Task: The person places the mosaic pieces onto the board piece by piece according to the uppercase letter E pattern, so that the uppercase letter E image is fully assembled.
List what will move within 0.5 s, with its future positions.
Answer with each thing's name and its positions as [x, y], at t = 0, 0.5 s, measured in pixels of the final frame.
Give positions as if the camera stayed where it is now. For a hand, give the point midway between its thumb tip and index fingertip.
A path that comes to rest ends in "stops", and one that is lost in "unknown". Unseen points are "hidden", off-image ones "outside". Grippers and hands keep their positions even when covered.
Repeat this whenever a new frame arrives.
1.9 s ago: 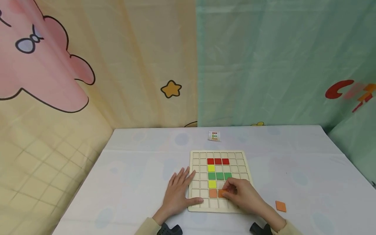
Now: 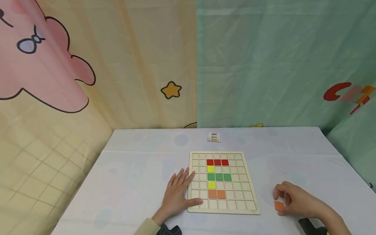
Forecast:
orange square mosaic tile: [280, 206] [268, 187]
right hand: [277, 207] [265, 189]

